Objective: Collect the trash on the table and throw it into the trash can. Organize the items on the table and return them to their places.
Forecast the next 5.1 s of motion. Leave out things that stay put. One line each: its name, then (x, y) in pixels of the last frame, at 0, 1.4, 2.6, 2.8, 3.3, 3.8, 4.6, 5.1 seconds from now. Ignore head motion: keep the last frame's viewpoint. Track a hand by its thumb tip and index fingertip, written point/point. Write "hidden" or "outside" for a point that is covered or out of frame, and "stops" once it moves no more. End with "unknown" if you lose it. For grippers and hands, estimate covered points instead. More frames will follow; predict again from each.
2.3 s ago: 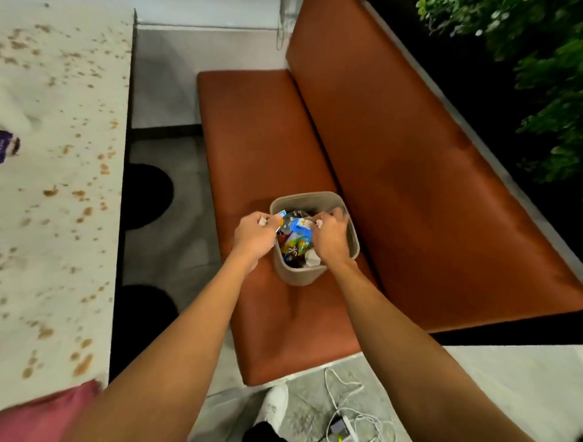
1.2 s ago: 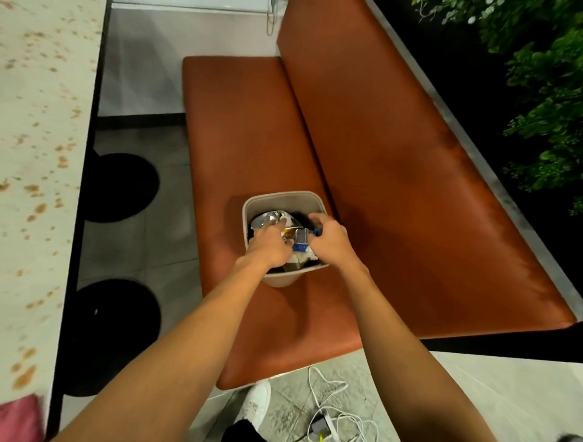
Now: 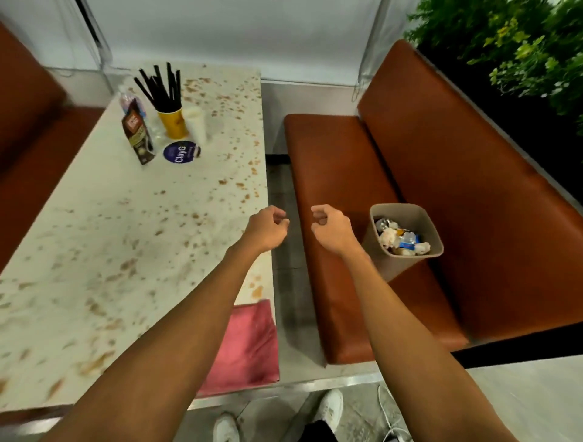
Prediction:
left hand: (287, 218)/(284, 213) (189, 317)/(190, 295) (184, 315)/(187, 295) (185, 311)/(187, 294) (189, 309)/(186, 290) (181, 286)/(183, 275) (181, 229)/(181, 220) (178, 193)/(169, 189)
right hand: (315, 226)/(314, 210) (203, 344)/(223, 307) (205, 329)/(226, 300) (207, 319)/(223, 301) (223, 302)/(228, 296) (222, 280)/(225, 272) (206, 224)/(207, 218) (199, 190)/(196, 187)

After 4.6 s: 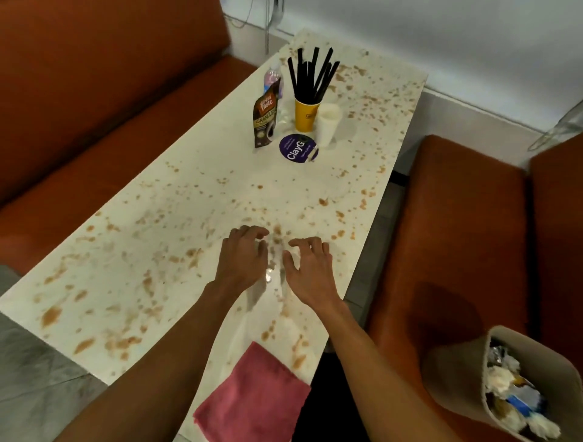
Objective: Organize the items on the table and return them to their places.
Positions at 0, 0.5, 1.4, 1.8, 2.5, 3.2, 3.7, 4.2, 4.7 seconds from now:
brown Great Taste coffee pouch: (265, 116) (265, 116) (265, 116) (262, 126) (221, 104) (213, 101) (213, 98) stops
small clear water bottle: (273, 82) (273, 82) (273, 82) (273, 82) (273, 82) (273, 82) (273, 82) (274, 82) (255, 71)
left hand: (261, 245)/(266, 234) (276, 204)/(269, 195) (257, 108)/(244, 102) (257, 103)/(246, 97) (202, 77)/(201, 76) (202, 76)/(187, 67) (233, 52)/(227, 44) (272, 86)/(261, 94) (251, 77)/(242, 87)
right hand: (287, 254)/(291, 245) (298, 209)/(296, 202) (281, 107)/(277, 87) (274, 97)/(260, 85) (214, 69)/(210, 70) (216, 75)/(200, 65) (247, 61)/(243, 59) (270, 79)/(269, 80) (245, 66)/(247, 68)

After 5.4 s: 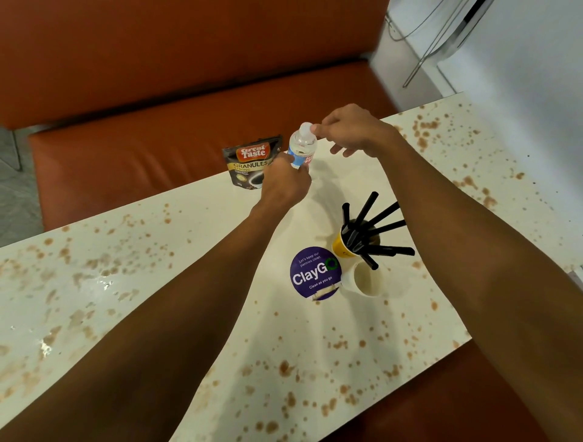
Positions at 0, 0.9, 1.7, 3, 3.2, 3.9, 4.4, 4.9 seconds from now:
yellow cup of black straws: (349, 242) (351, 246) (312, 208) (307, 197) stops
white cup: (364, 278) (364, 278) (364, 278) (365, 278) (367, 280) (333, 226) (322, 220) (326, 220)
left hand: (306, 165)/(293, 154) (341, 232)/(340, 232) (299, 194)/(298, 194) (365, 269)/(349, 270) (359, 277)/(356, 286) (319, 221)/(318, 229) (306, 220)/(304, 217) (292, 226)/(292, 224)
right hand: (311, 125)/(321, 125) (392, 194)/(381, 229) (343, 191)/(331, 192) (377, 257)/(372, 258) (379, 263)/(373, 270) (347, 223)/(342, 226) (337, 220)/(334, 222) (342, 224)/(339, 232)

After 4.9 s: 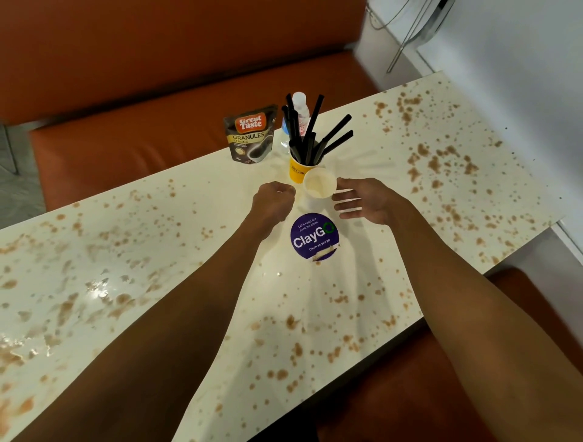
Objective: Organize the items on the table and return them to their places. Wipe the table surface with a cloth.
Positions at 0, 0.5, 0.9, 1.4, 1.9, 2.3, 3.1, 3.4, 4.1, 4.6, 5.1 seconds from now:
left hand: (290, 188)/(290, 189) (250, 241)/(257, 239) (179, 314)/(187, 309) (147, 375)/(160, 355) (123, 386)/(142, 365) (114, 396)/(136, 383) (70, 422)/(102, 393) (72, 422)/(104, 392) (76, 419)/(108, 393) (77, 405)/(108, 390) (78, 402)/(113, 383)
right hand: (335, 184)/(333, 194) (308, 242)/(310, 243) (237, 309)/(234, 306) (185, 367)/(194, 346) (169, 388)/(179, 360) (128, 431)/(146, 405) outside outside outside outside outside

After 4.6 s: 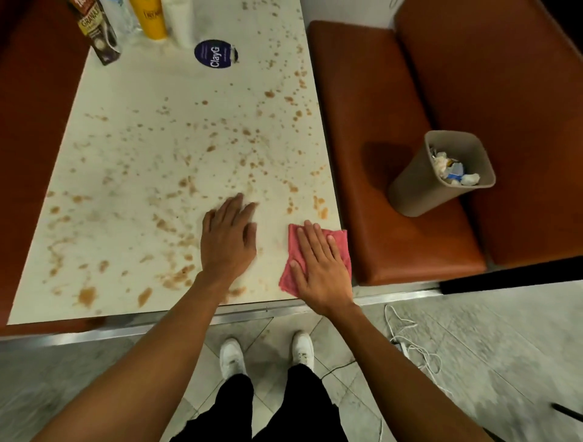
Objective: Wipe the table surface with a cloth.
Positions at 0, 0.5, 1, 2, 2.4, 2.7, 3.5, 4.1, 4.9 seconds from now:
pink cloth: (315, 260) (323, 245) (317, 236) (315, 224) (317, 227) (301, 244) (286, 240) (286, 261) (273, 227)
left hand: (249, 223)/(250, 204) (247, 218)/(247, 196) (247, 218)/(245, 196) (246, 218)/(245, 196) (245, 217)/(245, 195) (239, 217)/(239, 196) (227, 223)/(227, 202) (222, 224)/(225, 204) (216, 222)/(218, 203)
right hand: (295, 259)/(304, 227) (304, 238)/(322, 212) (296, 226)/(314, 201) (293, 215)/(311, 190) (296, 219)/(310, 194) (278, 247)/(278, 216) (260, 239)/(271, 209) (258, 271)/(259, 235) (247, 225)/(253, 195)

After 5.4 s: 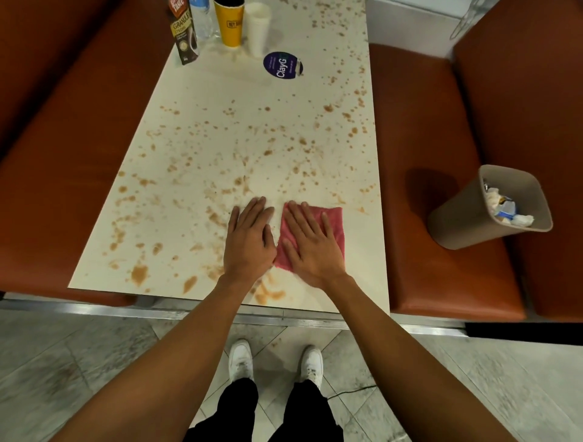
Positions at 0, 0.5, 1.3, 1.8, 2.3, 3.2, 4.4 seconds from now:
pink cloth: (311, 239) (306, 243) (317, 257) (310, 250) (302, 247) (304, 265) (287, 264)
left hand: (265, 225)/(269, 208) (251, 227)/(262, 212) (228, 222)/(230, 200) stops
right hand: (288, 238)/(292, 208) (283, 245)/(283, 214) (292, 251)/(305, 220) (286, 240)/(304, 213) (277, 238)/(296, 212) (278, 253)/(301, 226) (263, 263)/(281, 229)

